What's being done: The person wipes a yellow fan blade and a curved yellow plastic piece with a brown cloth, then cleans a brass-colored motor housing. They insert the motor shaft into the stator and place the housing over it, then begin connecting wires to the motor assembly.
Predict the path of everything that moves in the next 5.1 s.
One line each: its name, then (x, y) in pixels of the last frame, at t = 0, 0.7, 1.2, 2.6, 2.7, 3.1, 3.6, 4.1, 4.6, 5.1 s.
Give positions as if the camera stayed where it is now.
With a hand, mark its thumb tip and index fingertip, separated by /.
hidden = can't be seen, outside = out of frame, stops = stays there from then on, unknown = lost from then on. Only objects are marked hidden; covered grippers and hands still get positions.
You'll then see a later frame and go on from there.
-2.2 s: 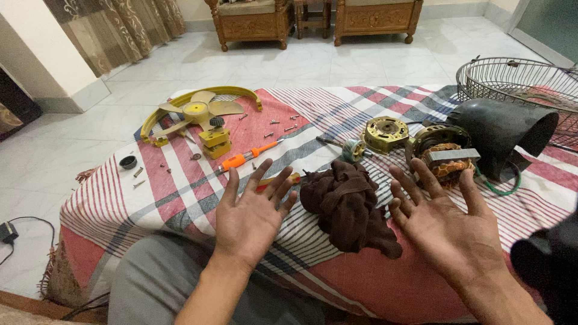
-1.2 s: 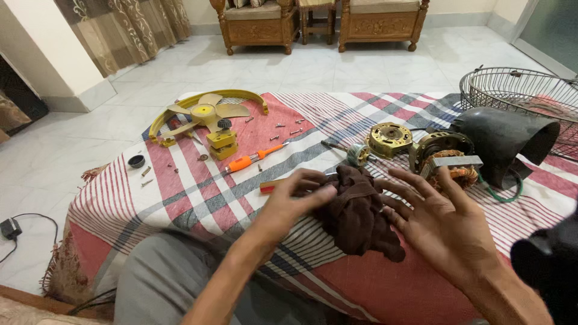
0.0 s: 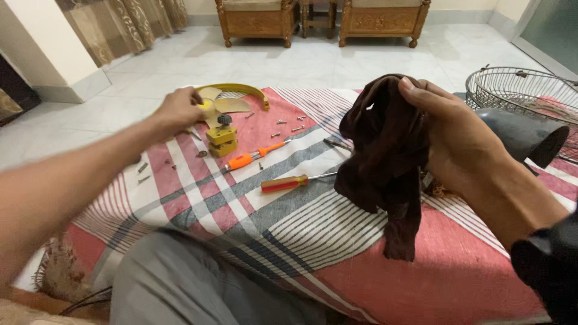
brown cloth: (384, 158) (394, 164) (399, 164) (401, 165) (401, 160) (457, 162) (412, 202) (365, 195) (379, 199) (367, 199)
yellow fan blade: (204, 107) (205, 106) (200, 104) (196, 76) (204, 67) (302, 147) (305, 161) (306, 166) stops
left hand: (207, 113)/(199, 102) (199, 121)/(192, 98) (199, 113)/(183, 98) (212, 91)/(185, 67) (225, 82)/(199, 56) (316, 167)/(296, 140) (326, 180)/(302, 155) (323, 180)/(300, 159) (318, 178)/(297, 156) (322, 183)/(301, 141)
right hand: (405, 81)/(389, 88) (439, 99)/(410, 100) (448, 96)/(419, 100) (450, 105)/(423, 95) (447, 101)/(422, 94) (481, 99)/(466, 90) (337, 188)/(332, 172) (380, 213)/(352, 195) (315, 177)/(308, 152) (333, 174)/(333, 156)

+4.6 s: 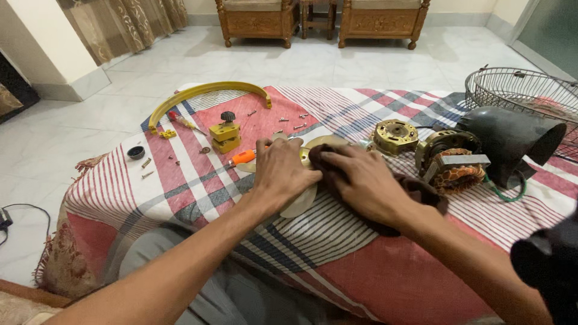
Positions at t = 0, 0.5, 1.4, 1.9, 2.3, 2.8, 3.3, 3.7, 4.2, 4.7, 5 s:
brown cloth: (384, 194) (370, 195) (396, 196) (384, 186) (375, 192) (367, 192) (374, 213) (366, 183) (395, 205) (391, 200) (384, 196)
yellow fan blade: (304, 158) (308, 159) (287, 134) (285, 145) (266, 132) (261, 121) (302, 154) (298, 157) stops
left hand: (322, 173)/(301, 151) (327, 177)/(307, 136) (307, 148)/(282, 118) (304, 159)/(283, 129) (283, 144)/(261, 122) (282, 128)/(259, 113) (324, 162)/(293, 145) (301, 176)/(293, 138) (301, 179)/(288, 148) (301, 179)/(287, 148) (298, 178)/(281, 148)
right hand: (321, 171)/(315, 146) (338, 169)/(338, 152) (388, 171)/(393, 156) (352, 187)/(346, 170) (368, 164)/(367, 151) (325, 160)/(338, 145) (351, 198)/(361, 186) (337, 169)/(337, 156) (330, 201)/(316, 178) (357, 207)/(349, 200) (334, 198)/(324, 172)

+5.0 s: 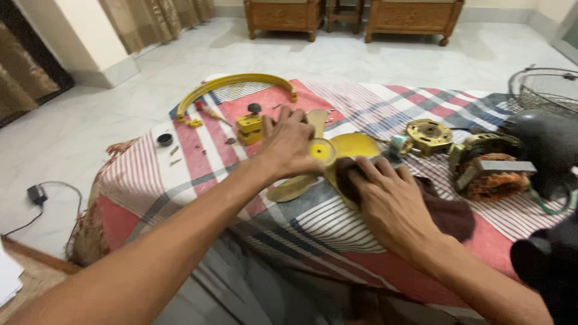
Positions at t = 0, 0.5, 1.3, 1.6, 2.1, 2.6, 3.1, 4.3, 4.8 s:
brown cloth: (415, 199) (424, 205) (434, 215) (443, 224) (429, 212) (428, 206) (404, 213) (422, 227) (448, 228)
yellow fan blade: (320, 153) (325, 152) (328, 152) (326, 152) (324, 152) (323, 152) (324, 153) (324, 154) (328, 141)
left hand: (323, 174)/(306, 143) (333, 174)/(309, 147) (337, 169)/(313, 129) (335, 171)/(311, 139) (336, 171)/(310, 134) (335, 172)/(310, 134) (336, 171)/(310, 135) (334, 171)/(310, 135) (346, 150)/(303, 124)
right hand: (361, 197)/(351, 170) (378, 184)/(363, 163) (372, 209)/(354, 178) (408, 213)/(388, 189) (356, 184)/(348, 165) (356, 176)/(349, 154) (375, 180)/(365, 167) (398, 190)/(395, 171) (441, 183)/(434, 168)

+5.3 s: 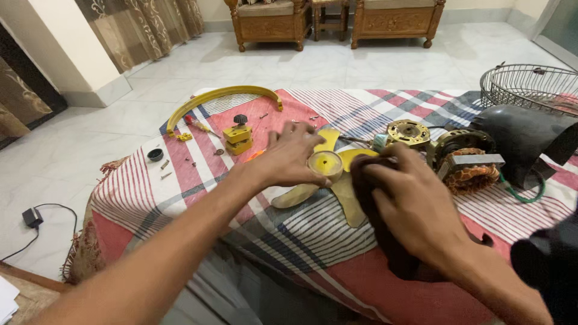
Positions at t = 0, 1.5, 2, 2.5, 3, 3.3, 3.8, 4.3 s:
brown cloth: (397, 221) (410, 228) (412, 221) (416, 210) (421, 214) (420, 213) (419, 216) (416, 225)
left hand: (327, 188)/(322, 143) (331, 180)/(306, 146) (330, 180)/(304, 148) (329, 178)/(306, 149) stops
right hand: (375, 190)/(370, 167) (385, 210)/(360, 190) (379, 191)/(352, 177) (363, 180)/(353, 169) (363, 195)/(339, 185) (358, 195)/(341, 179) (353, 193)/(343, 179) (355, 192)/(348, 178)

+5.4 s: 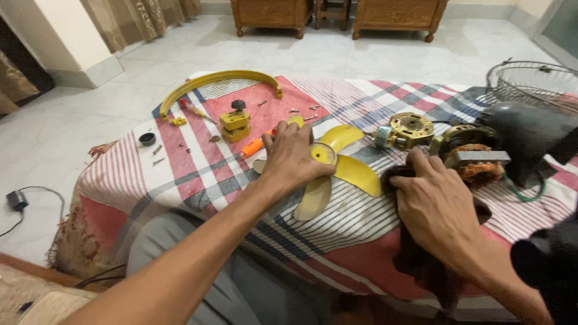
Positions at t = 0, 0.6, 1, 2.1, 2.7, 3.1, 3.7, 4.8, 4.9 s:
brown cloth: (429, 235) (425, 232) (412, 223) (417, 240) (422, 236) (409, 220) (419, 221) (402, 218) (404, 204)
yellow fan blade: (322, 156) (319, 155) (319, 153) (322, 157) (322, 156) (313, 151) (310, 156) (306, 156) (304, 155)
left hand: (332, 171)/(310, 143) (330, 169)/(305, 137) (337, 153)/(286, 123) (327, 176)/(316, 148) (327, 176)/(314, 149) (327, 166)/(300, 136) (323, 168)/(296, 136) (319, 167)/(293, 142) (319, 167)/(291, 141)
right hand: (400, 190)/(391, 177) (408, 201)/(396, 182) (401, 171)/(397, 149) (399, 208)/(374, 192) (411, 225)/(385, 202) (378, 183)/(351, 168) (404, 173)/(386, 157) (359, 174)/(349, 160) (346, 176)/(333, 157)

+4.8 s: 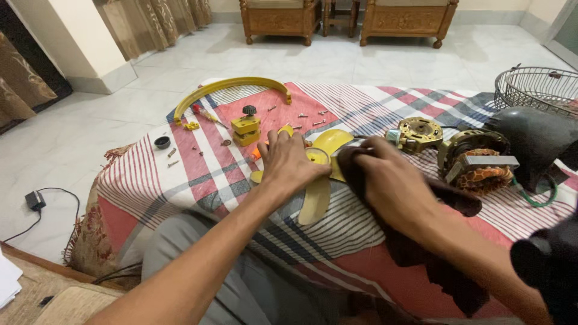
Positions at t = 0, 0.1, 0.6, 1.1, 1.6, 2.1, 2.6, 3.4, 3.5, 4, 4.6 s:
brown cloth: (411, 221) (413, 208) (399, 213) (366, 192) (371, 199) (360, 183) (417, 158) (350, 191) (356, 192) (349, 210) (363, 220)
left hand: (329, 171)/(303, 146) (329, 171)/(301, 145) (325, 171)/(297, 144) (305, 189)/(285, 159) (306, 189)/(284, 152) (309, 189)/(274, 146) (418, 160)/(403, 128) (279, 187)/(279, 168) (279, 188)/(280, 170) (286, 192)/(280, 173) (313, 195)/(291, 180)
right hand: (368, 177)/(358, 164) (356, 180)/(342, 161) (366, 160)/(353, 147) (306, 184)/(297, 168) (327, 147)/(319, 137) (338, 180)/(325, 169) (427, 111)/(418, 98) (319, 213)/(311, 191) (320, 216)/(315, 193) (323, 228)/(320, 219) (344, 194)/(338, 178)

